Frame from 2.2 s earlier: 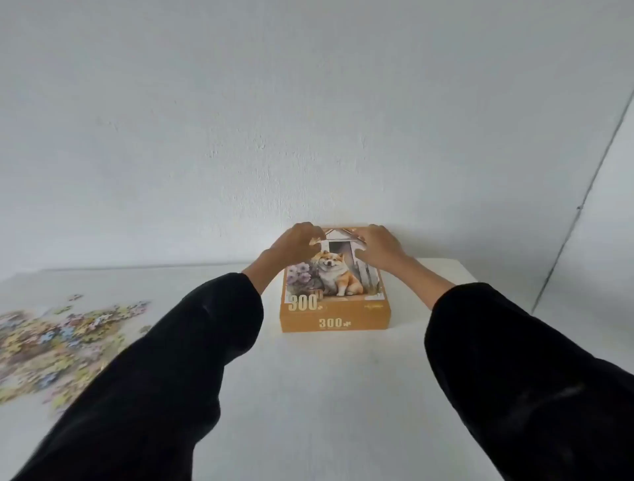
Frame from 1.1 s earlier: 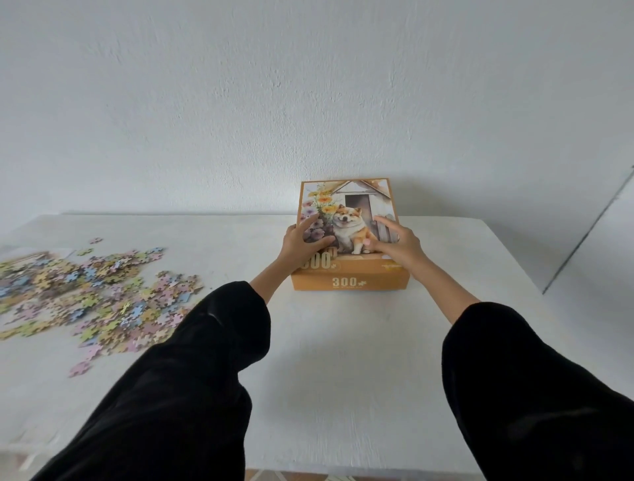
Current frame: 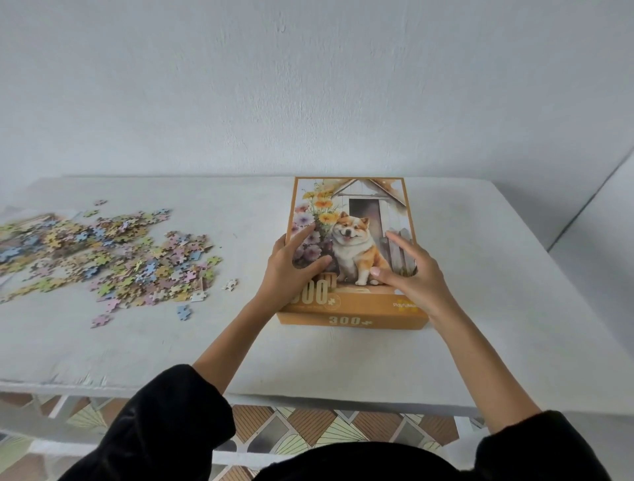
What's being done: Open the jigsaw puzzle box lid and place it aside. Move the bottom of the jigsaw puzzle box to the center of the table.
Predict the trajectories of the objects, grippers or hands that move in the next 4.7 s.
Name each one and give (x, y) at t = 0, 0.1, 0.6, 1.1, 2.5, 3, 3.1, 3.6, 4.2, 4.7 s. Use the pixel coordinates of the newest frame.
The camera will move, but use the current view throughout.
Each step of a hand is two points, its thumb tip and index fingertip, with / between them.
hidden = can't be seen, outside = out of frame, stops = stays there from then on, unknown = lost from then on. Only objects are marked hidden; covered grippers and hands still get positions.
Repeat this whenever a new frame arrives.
orange puzzle box lid with dog picture: (352, 246) (352, 243) (393, 183) (478, 157) (460, 190) stops
white puzzle box bottom: hidden hidden (355, 261) (355, 261) (355, 261) (355, 261) (348, 252) (347, 223) (354, 189) (353, 207)
left hand: (328, 255)/(313, 221) (326, 247)/(313, 215) (364, 182)/(350, 155) (449, 157)/(430, 139) (408, 175)/(398, 161) (324, 244)/(314, 222) (319, 247)/(309, 227) (319, 211)/(314, 197) (332, 170)/(333, 159) (327, 190)/(328, 177)
right hand: (370, 268)/(384, 229) (371, 261)/(386, 223) (423, 184)/(429, 157) (503, 160)/(502, 142) (454, 156)/(449, 141) (385, 242)/(382, 220) (382, 248)/(382, 224) (381, 212)/(381, 196) (380, 180)/(382, 168) (380, 194)/(381, 179)

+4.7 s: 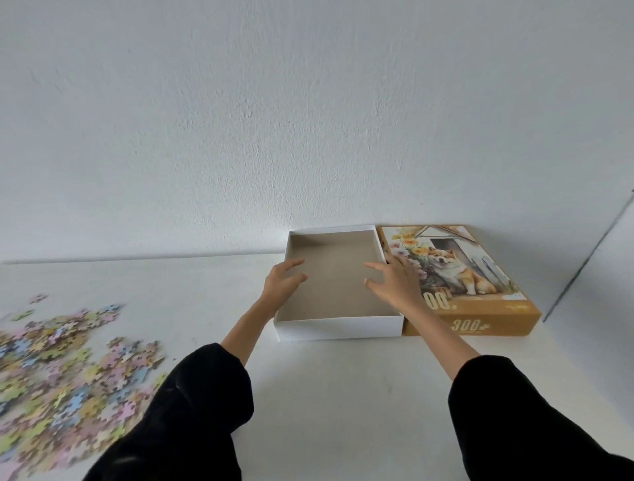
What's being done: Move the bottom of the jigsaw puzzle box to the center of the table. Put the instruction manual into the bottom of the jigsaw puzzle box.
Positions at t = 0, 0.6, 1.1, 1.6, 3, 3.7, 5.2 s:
left hand: (305, 275)/(305, 259) (297, 271)/(299, 258) (282, 263)/(284, 252) (201, 289)/(206, 274) outside outside outside
right hand: (364, 278)/(365, 259) (369, 272)/(367, 258) (351, 252)/(345, 236) (280, 268)/(274, 249) outside outside outside

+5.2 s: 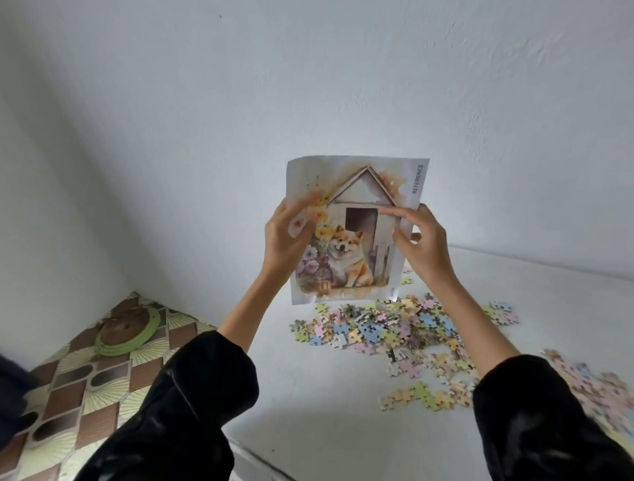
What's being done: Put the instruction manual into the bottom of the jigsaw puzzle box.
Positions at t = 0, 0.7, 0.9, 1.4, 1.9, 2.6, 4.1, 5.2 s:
paper reference sheet with dog picture: (353, 230) (389, 221) (442, 232) outside outside outside outside outside
left hand: (315, 218)/(319, 193) (354, 249)/(350, 210) (407, 260)/(402, 216) (601, 306)/(604, 257) outside outside outside outside
right hand: (395, 227)/(383, 207) (435, 257)/(423, 222) (487, 275)/(477, 233) outside outside outside outside outside

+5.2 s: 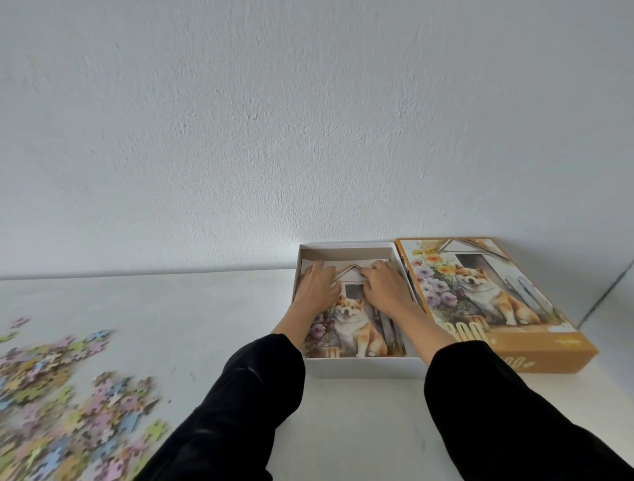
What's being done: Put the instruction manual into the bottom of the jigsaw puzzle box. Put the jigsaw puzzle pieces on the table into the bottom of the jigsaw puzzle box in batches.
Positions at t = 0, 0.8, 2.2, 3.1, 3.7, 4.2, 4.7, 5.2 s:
paper reference sheet with dog picture: (352, 310) (355, 308) (358, 297) stops
pile of pastel puzzle pieces: (64, 412) (64, 412) (64, 412) (64, 412) (54, 417) (45, 411) (50, 407) (58, 410)
left hand: (336, 282)/(330, 274) (340, 302)/(335, 285) (58, 361)/(74, 335) (2, 424)/(34, 387) (24, 418)/(47, 380) (14, 419)/(42, 382) (17, 419)/(45, 383) outside
right hand: (368, 278)/(362, 269) (369, 297)/(368, 291) (116, 358)/(133, 320) (109, 399)/(120, 373) outside/(157, 425) (60, 446)/(120, 399) (78, 401)/(109, 375) (50, 399)/(83, 366)

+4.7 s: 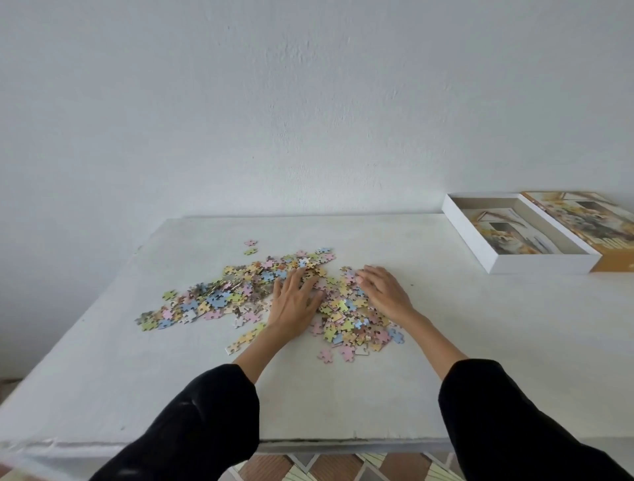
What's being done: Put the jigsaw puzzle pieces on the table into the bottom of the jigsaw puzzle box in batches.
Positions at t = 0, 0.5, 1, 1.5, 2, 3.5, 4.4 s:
pile of pastel puzzle pieces: (292, 300) (296, 302) (295, 305) (305, 304) (304, 304) (300, 309) (305, 300)
left hand: (321, 289)/(316, 274) (181, 268)/(182, 265) (187, 287)/(180, 276) (242, 292)/(233, 272) (230, 249)/(226, 240) (260, 254)/(268, 252) (298, 342)/(285, 284)
right hand: (359, 279)/(358, 270) (339, 278)/(340, 263) (337, 277)/(340, 263) (336, 278)/(338, 262) (329, 263)/(331, 247) (306, 267)/(302, 255) (316, 345)/(335, 283)

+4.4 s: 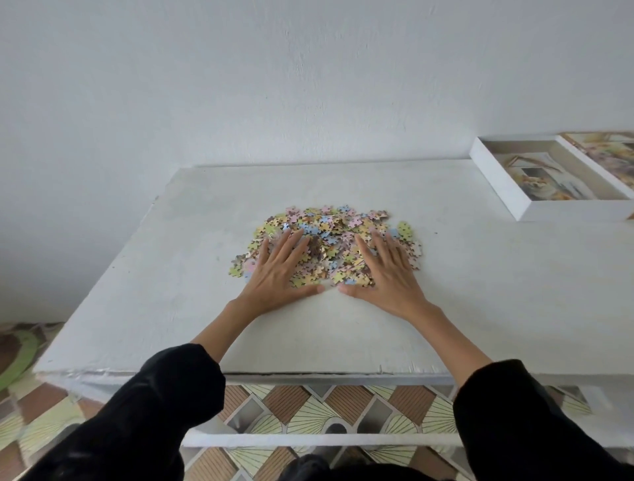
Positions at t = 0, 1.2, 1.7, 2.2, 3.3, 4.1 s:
handful of puzzle pieces: hidden hidden (300, 242) (292, 219) (512, 133) (552, 182)
handful of puzzle pieces: hidden hidden (355, 242) (357, 219) (585, 117) (589, 148)
left hand: (324, 288)/(307, 232) (325, 259)/(314, 220) (319, 251)/(315, 234) (317, 228)/(315, 217) (511, 151)/(508, 141) (573, 171)/(565, 167)
right hand: (342, 290)/(359, 231) (338, 263)/(343, 224) (341, 247)/(341, 240) (345, 228)/(341, 220) (538, 135)/(535, 129) (553, 156)/(551, 147)

